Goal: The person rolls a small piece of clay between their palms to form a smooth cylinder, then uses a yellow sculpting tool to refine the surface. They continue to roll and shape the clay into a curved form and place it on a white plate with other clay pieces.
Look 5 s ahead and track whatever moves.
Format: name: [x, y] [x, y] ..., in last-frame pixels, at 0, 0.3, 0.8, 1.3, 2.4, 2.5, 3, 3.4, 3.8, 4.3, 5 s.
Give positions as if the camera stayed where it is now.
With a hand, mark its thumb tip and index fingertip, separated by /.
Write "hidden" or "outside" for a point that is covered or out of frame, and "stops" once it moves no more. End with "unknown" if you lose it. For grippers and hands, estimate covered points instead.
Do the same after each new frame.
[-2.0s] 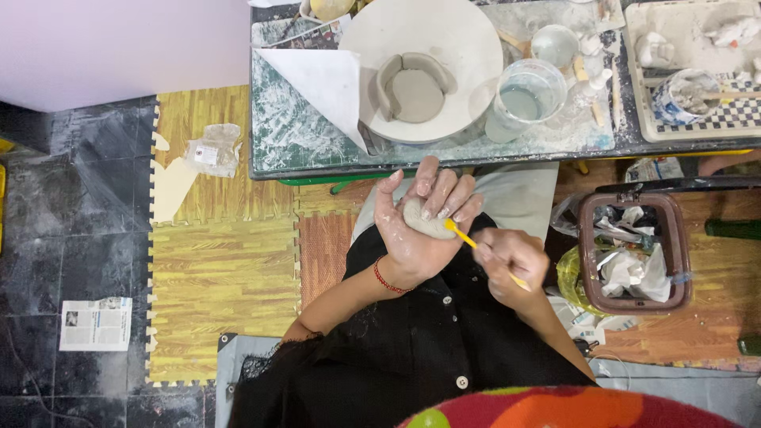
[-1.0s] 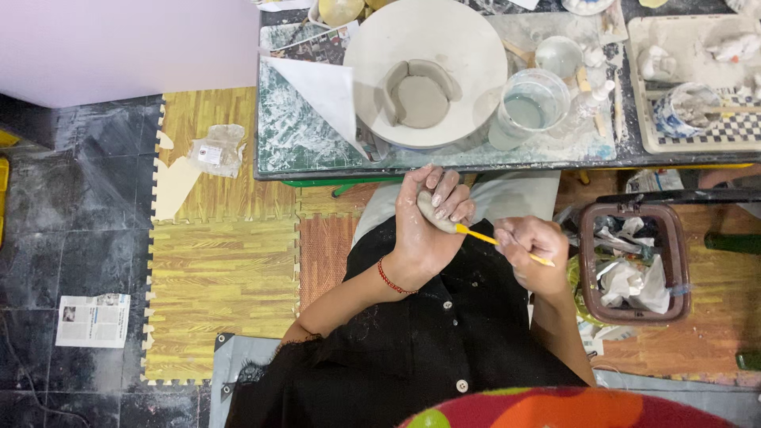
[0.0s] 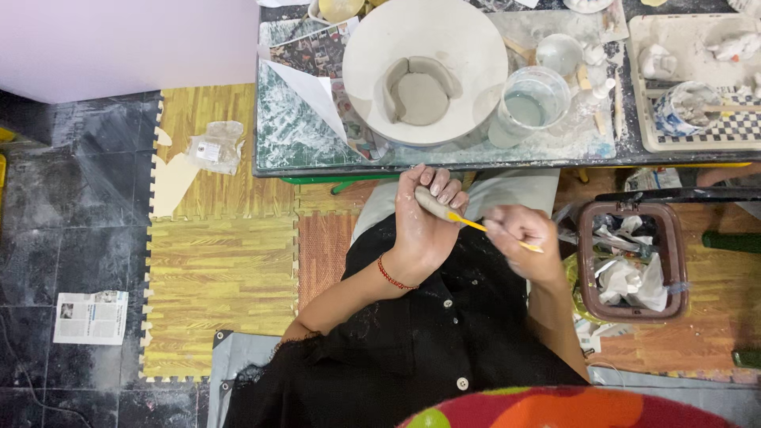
small gray clay piece: [435, 206] [435, 203] [439, 202] [438, 201] [444, 210] [445, 210] [439, 207] [431, 205] [428, 198] [444, 201] [423, 192]
yellow sculpting tool: [491, 231] [493, 229] [497, 227] [513, 219] [464, 232] [464, 232] [465, 232] [468, 233] [484, 232] [461, 223] [477, 229]
left hand: [423, 164]/[422, 186] [421, 165]/[421, 185] [422, 167]/[425, 184] [420, 163]/[424, 185] [426, 163]/[422, 198] [425, 163]/[421, 198] [418, 161]/[415, 197] [412, 159]/[410, 196] [407, 157]/[411, 189] [425, 160]/[425, 187] [394, 150]/[405, 181]
right hand: [492, 226]/[520, 241] [493, 225]/[522, 234] [490, 227]/[524, 233] [514, 214]/[531, 212] [463, 238]/[472, 231] [463, 238]/[472, 231] [464, 238]/[473, 229] [465, 239]/[477, 230] [476, 238]/[492, 231] [456, 229]/[468, 221] [473, 233]/[489, 229]

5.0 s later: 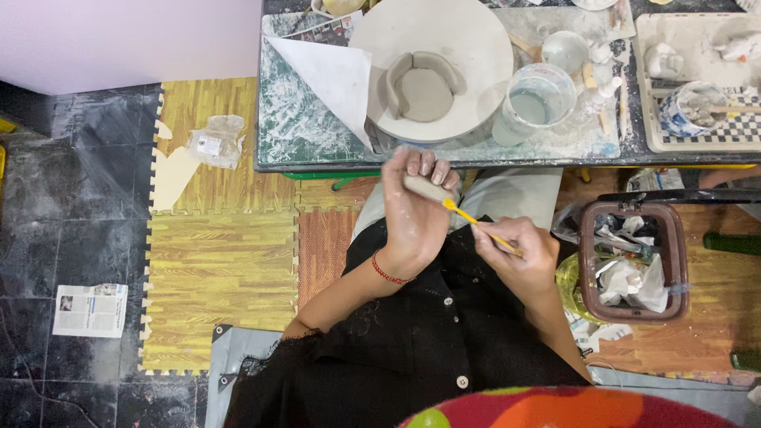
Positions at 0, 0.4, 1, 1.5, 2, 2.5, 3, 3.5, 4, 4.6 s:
small gray clay piece: [427, 189] [442, 197] [447, 198] [438, 193] [448, 195] [444, 194] [442, 192] [436, 181] [443, 185] [449, 183]
yellow sculpting tool: [480, 227] [462, 225] [473, 216] [485, 233] [466, 217] [475, 227] [475, 226] [484, 233] [477, 219] [469, 212]
left hand: [398, 146]/[409, 177] [397, 149]/[429, 163] [417, 158]/[448, 155] [400, 154]/[435, 148] [411, 158]/[445, 156] [410, 154]/[441, 159] [406, 153]/[438, 163] [385, 154]/[436, 123] [411, 161]/[440, 124] [416, 165]/[447, 132]
right hand: [476, 231]/[492, 227] [459, 230]/[475, 224] [470, 220]/[486, 219] [482, 237]/[497, 235] [463, 222]/[478, 220] [472, 231]/[486, 232] [474, 231]/[488, 227] [481, 237]/[498, 236] [477, 227]/[490, 226] [467, 219]/[479, 216]

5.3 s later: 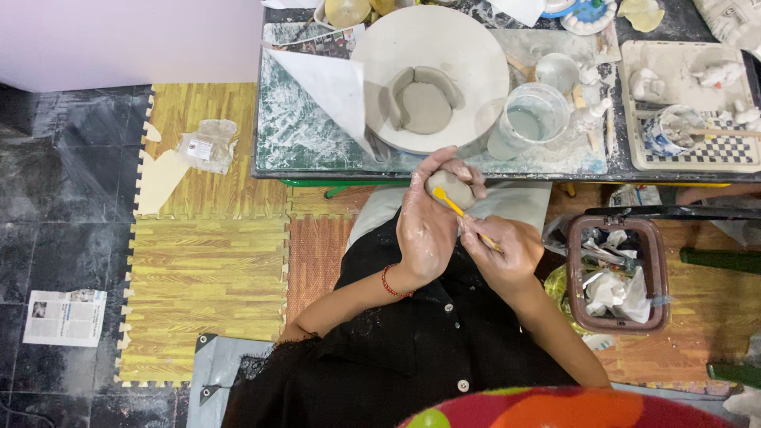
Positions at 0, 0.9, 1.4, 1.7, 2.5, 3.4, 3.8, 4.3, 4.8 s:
yellow sculpting tool: [466, 219] [471, 229] [480, 245] [476, 237] [484, 242] [483, 234] [483, 237] [466, 224] [491, 235]
left hand: [414, 175]/[452, 151] [425, 176]/[457, 158] [421, 177]/[452, 158] [420, 182]/[460, 167] [417, 187]/[457, 163] [421, 192]/[467, 167] [413, 187]/[450, 151] [417, 195]/[453, 151] [431, 179]/[452, 140]
right hand: [463, 226]/[477, 225] [468, 232]/[485, 232] [476, 248]/[492, 247] [474, 241]/[491, 241] [479, 247]/[495, 244] [483, 239]/[501, 239] [480, 241]/[496, 240] [464, 230]/[477, 228] [491, 243]/[504, 241]

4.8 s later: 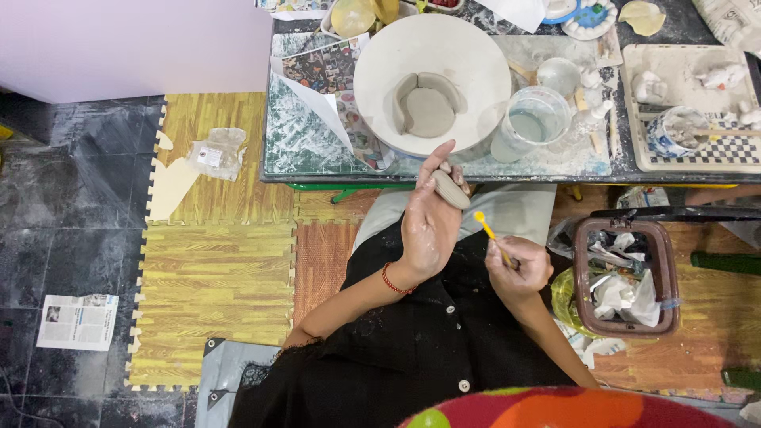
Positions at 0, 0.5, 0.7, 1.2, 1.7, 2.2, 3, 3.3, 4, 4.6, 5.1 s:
small gray clay piece: [449, 189] [440, 198] [446, 203] [445, 206] [439, 193] [441, 196] [431, 195] [425, 194] [422, 184] [447, 195] [459, 201]
yellow sculpting tool: [492, 237] [489, 243] [480, 235] [470, 231] [480, 245] [462, 223] [460, 231] [460, 247] [458, 251] [496, 225] [517, 225]
left hand: [429, 180]/[451, 142] [423, 179]/[448, 165] [423, 185]/[451, 177] [430, 194]/[449, 186] [418, 181]/[440, 171] [422, 183]/[443, 164] [404, 178]/[427, 170] [398, 177]/[420, 169] [399, 162]/[422, 152] [443, 164]/[458, 170] [444, 169]/[485, 197]
right hand: [493, 244]/[505, 242] [489, 247]/[505, 237] [482, 238]/[497, 231] [468, 238]/[480, 233] [477, 246]/[490, 241] [461, 226]/[469, 219] [459, 233]/[467, 228] [460, 247]/[470, 241] [458, 252]/[469, 246] [497, 227]/[508, 222] [524, 227]/[530, 222]

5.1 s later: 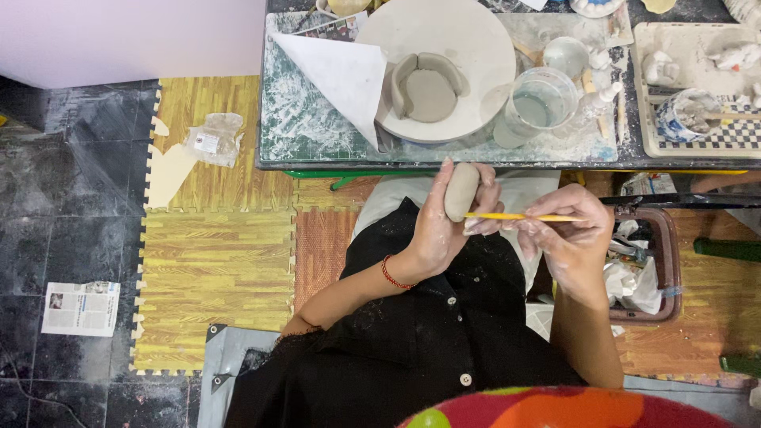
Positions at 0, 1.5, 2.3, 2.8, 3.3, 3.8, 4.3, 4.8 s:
small gray clay piece: [461, 191] [478, 214] [484, 226] [490, 231] [499, 223] [479, 235] [468, 240] [464, 240]
yellow sculpting tool: [521, 216] [572, 228] [530, 225] [541, 236] [596, 221] [560, 244] [547, 253] [519, 253]
left hand: [445, 158]/[488, 188] [503, 200]/[491, 209] [503, 208]/[503, 221] [506, 209]/[510, 242] [497, 195]/[525, 221] [482, 209]/[492, 218] [470, 218]/[475, 214] [469, 216]/[473, 216]
right hand: [529, 218]/[535, 213] [584, 229]/[579, 218] [551, 226]/[544, 223] [568, 235]/[561, 223] [630, 214]/[609, 222] [582, 240]/[584, 236] [556, 251]/[568, 243] [539, 248]/[553, 240]

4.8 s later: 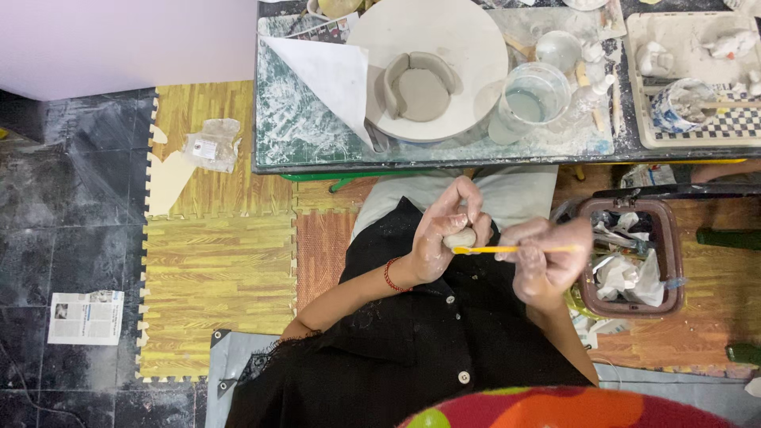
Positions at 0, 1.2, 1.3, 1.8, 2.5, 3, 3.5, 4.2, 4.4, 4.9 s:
small gray clay piece: [459, 238] [452, 254] [450, 258] [455, 251] [463, 214] [450, 205] [458, 207] [479, 210] [452, 218] [475, 228]
yellow sculpting tool: [515, 250] [502, 249] [512, 235] [527, 233] [529, 111] [491, 36] [487, 44] [465, 60] stops
left hand: [463, 214]/[468, 214] [444, 234]/[450, 232] [442, 236]/[449, 232] [455, 240]/[471, 213] [469, 208]/[481, 189] [460, 201]/[465, 183] [476, 201]/[486, 183] [444, 214]/[472, 129] [429, 179]/[456, 108] [451, 201]/[491, 124]
right hand: [535, 244]/[549, 236] [525, 236]/[529, 229] [527, 223]/[530, 222] [553, 224]/[550, 227] [536, 117]/[525, 109] [484, 35]/[486, 35] [486, 50]/[490, 37] [504, 172]/[502, 101] [486, 215]/[497, 127] [495, 218]/[539, 131]

